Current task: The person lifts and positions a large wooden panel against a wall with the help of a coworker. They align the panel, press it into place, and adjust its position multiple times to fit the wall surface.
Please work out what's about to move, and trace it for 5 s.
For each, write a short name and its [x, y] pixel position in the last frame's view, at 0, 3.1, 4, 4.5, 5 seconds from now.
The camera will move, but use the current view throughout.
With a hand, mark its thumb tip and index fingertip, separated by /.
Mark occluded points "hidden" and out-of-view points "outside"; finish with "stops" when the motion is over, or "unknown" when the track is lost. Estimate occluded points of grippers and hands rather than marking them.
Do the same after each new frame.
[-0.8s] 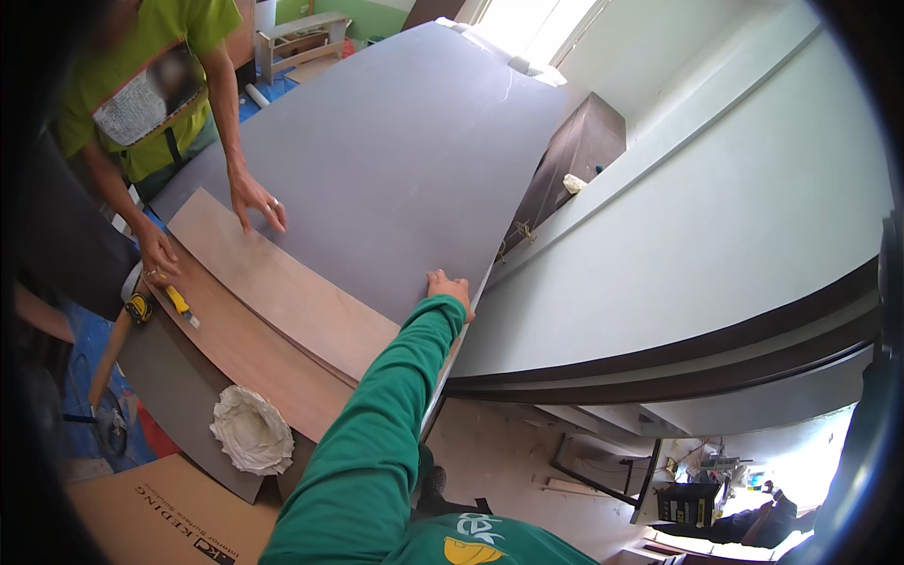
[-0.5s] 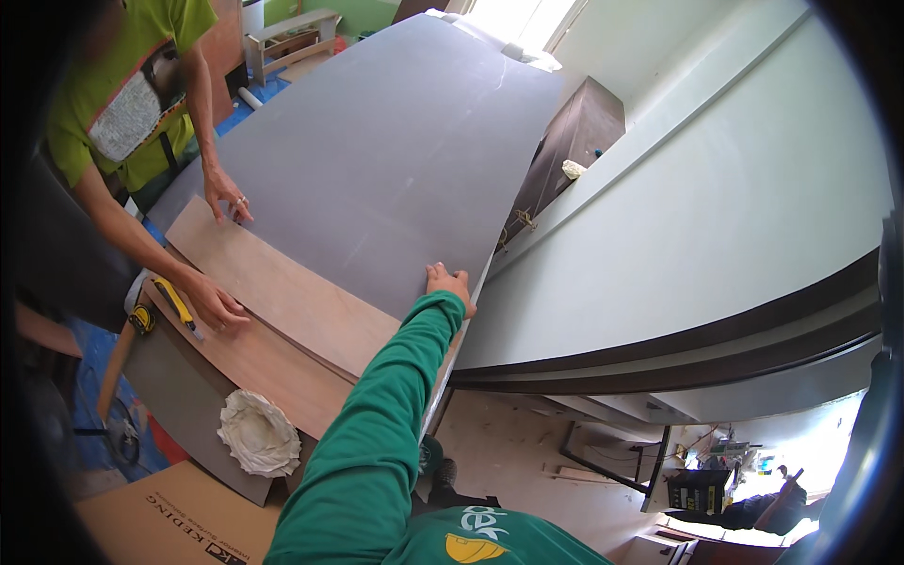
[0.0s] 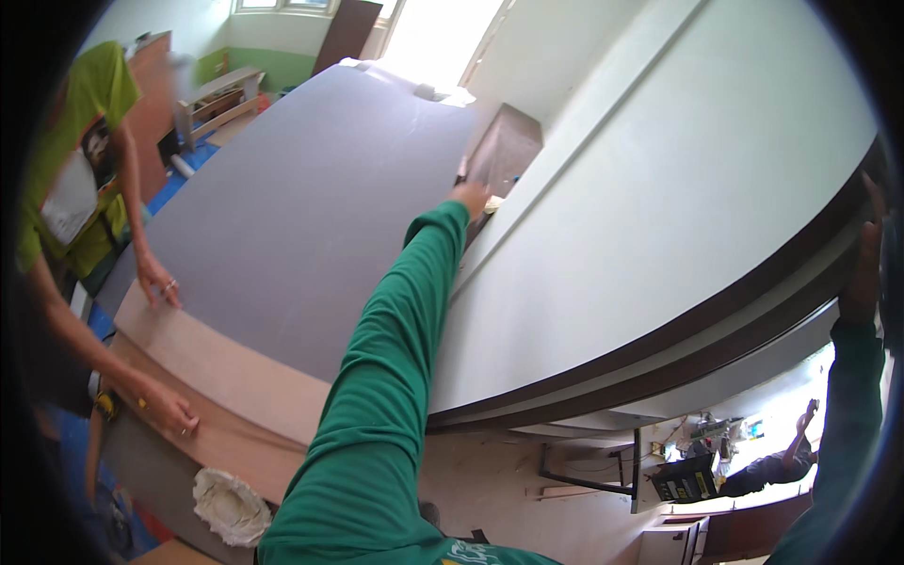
left hand: [487, 203]/[479, 196] [608, 407]/[582, 351] [589, 487]/[577, 460] outside outside

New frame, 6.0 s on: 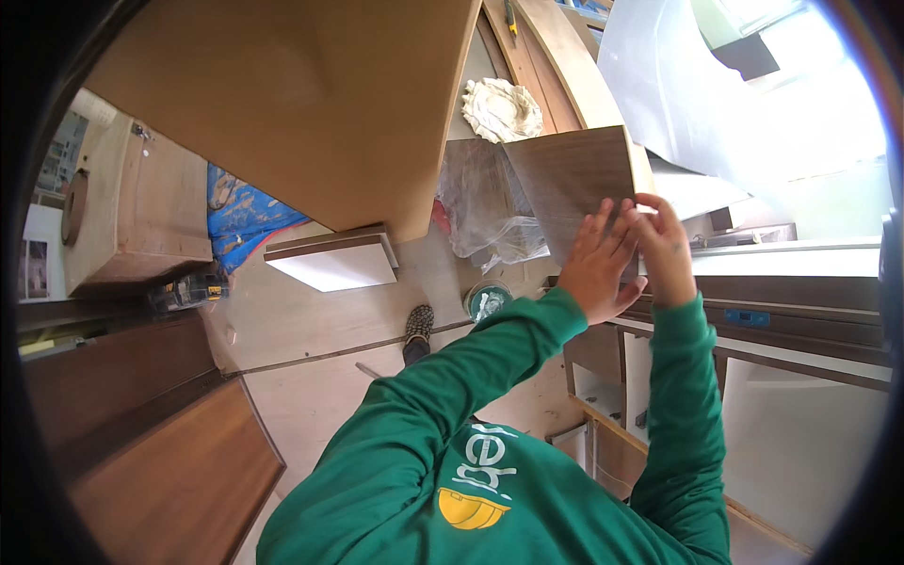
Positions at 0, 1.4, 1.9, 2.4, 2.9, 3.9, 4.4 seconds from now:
small gray-brown laminate offcut: [576, 191] [479, 227] [479, 227] [479, 227] [479, 227] [480, 217] [466, 222]
left hand: [632, 280]/[631, 221] [407, 372]/[400, 359] [368, 397]/[364, 391] [345, 440]/[341, 448] [330, 437]/[331, 434] [278, 428]/[281, 430] [293, 406]/[294, 405]
right hand: [630, 218]/[631, 201] [518, 394]/[523, 394] [536, 451]/[531, 457] [544, 407]/[543, 412] [504, 361]/[516, 339] [468, 295]/[487, 292] [461, 297]/[457, 310]

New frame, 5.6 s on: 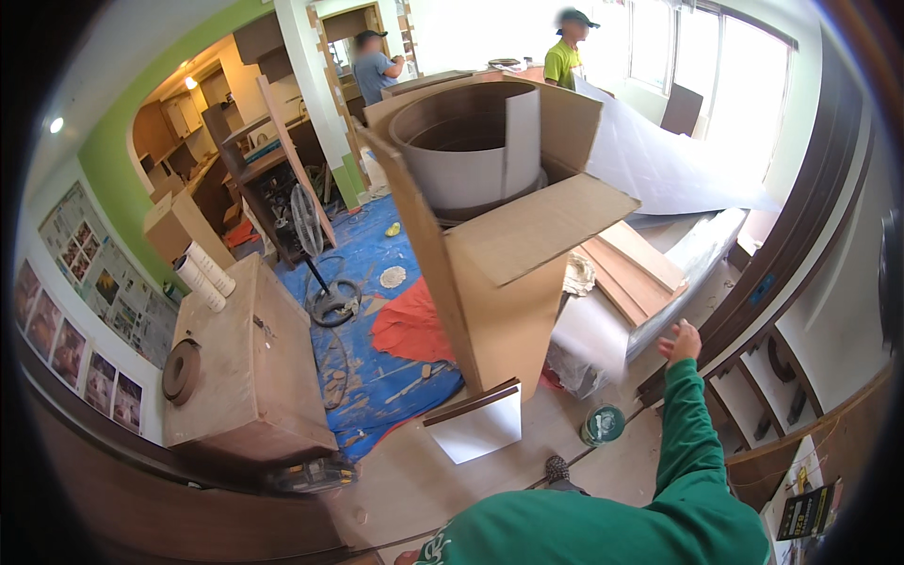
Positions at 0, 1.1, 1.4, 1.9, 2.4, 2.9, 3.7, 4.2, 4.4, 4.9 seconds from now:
left hand: [421, 538]/[419, 542] [361, 494]/[357, 495] [343, 445]/[342, 458] [326, 370]/[327, 384] [318, 335]/[317, 348] [354, 273]/[357, 281] [386, 190]/[386, 201] [385, 202]/[379, 206] [406, 191]/[401, 194] [450, 161]/[447, 165]
right hand: [678, 322]/[676, 322] [521, 430]/[521, 433] [491, 464]/[500, 469] [415, 376]/[420, 385] [406, 342]/[415, 348] [379, 228]/[379, 248] [410, 198]/[417, 199] [434, 205]/[436, 213] [439, 201]/[442, 210] [426, 51]/[430, 47]

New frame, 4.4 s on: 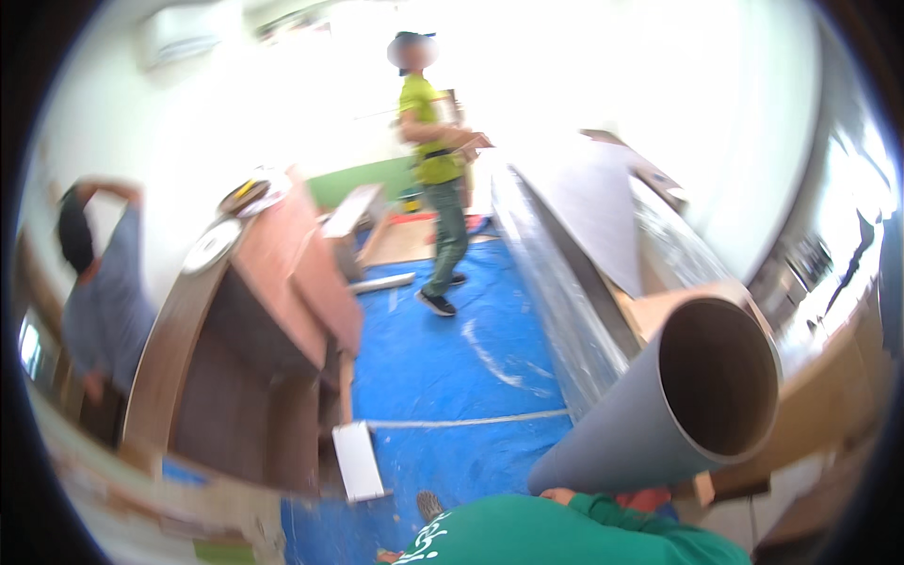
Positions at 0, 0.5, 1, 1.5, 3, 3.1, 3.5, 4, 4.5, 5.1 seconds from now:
left hand: [402, 544]/[398, 552] [362, 442]/[361, 449] [367, 404]/[361, 409] [383, 357]/[376, 363] [437, 253]/[429, 262] [433, 260]/[424, 269] [431, 263]/[422, 273] [459, 237]/[451, 244] [451, 247]/[443, 252] [448, 242]/[442, 248]
right hand: [532, 506]/[533, 504] [336, 326]/[343, 272] [454, 149]/[463, 123] [449, 100]/[455, 92] [687, 97]/[691, 98] [690, 101]/[699, 102] [683, 102]/[693, 104] [642, 40]/[641, 31] [536, 69]/[530, 69] [509, 78]/[503, 82]

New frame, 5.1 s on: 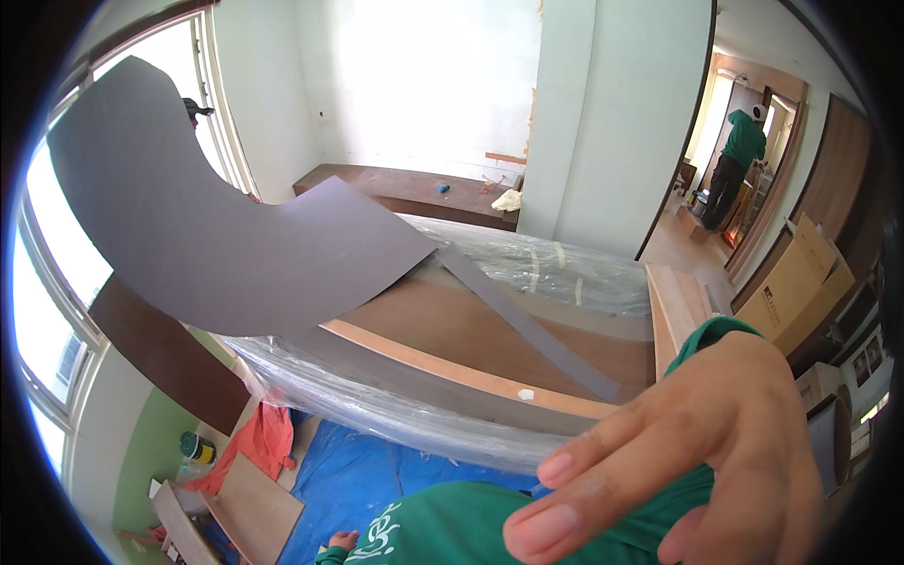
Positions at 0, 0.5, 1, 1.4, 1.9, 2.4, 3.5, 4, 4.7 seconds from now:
left hand: [359, 530]/[356, 536] [363, 544]/[357, 548] [360, 542]/[357, 547] [361, 547]/[357, 552] [344, 540]/[342, 546] [396, 468]/[397, 474] [420, 472]/[408, 462] [423, 474]/[411, 466] [406, 471]/[389, 475]
right hand: [671, 554]/outside [647, 539]/[599, 564] [608, 548]/outside [506, 500]/[512, 507] [535, 479]/[531, 482] [530, 419]/[537, 431] [544, 396]/[542, 400] [540, 398]/[538, 401] [526, 389]/[527, 392]

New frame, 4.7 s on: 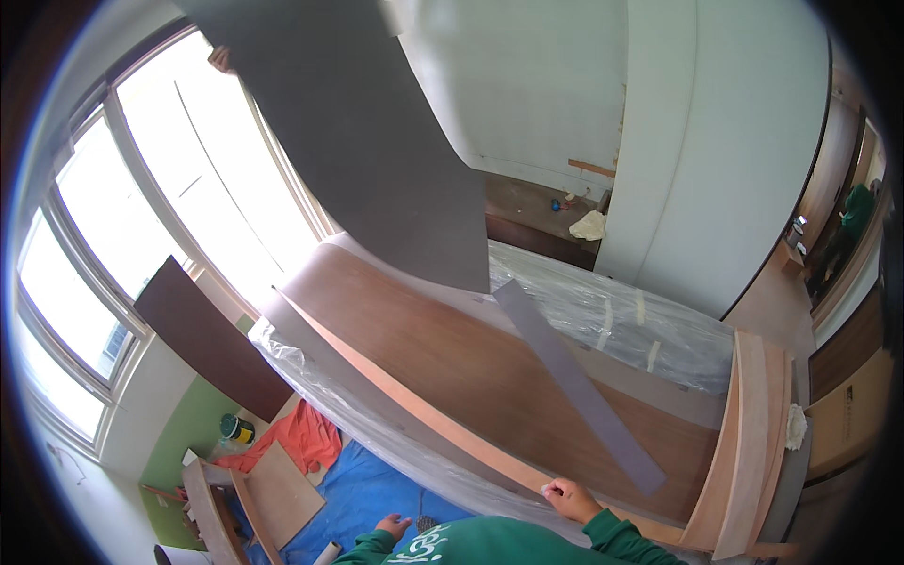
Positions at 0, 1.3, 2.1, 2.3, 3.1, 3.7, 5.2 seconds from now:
left hand: [412, 519]/[397, 515] [348, 532]/[345, 537] [339, 547]/[339, 551] [337, 554]/[338, 559] [321, 543]/[327, 548] [288, 517]/[291, 525] [226, 347]/[229, 347]
right hand: [545, 493]/[546, 493] [413, 511]/[422, 505] [397, 520]/[408, 516] [390, 518]/[400, 513] [349, 486]/[357, 484] [306, 417]/[314, 417] [254, 341]/[260, 342]

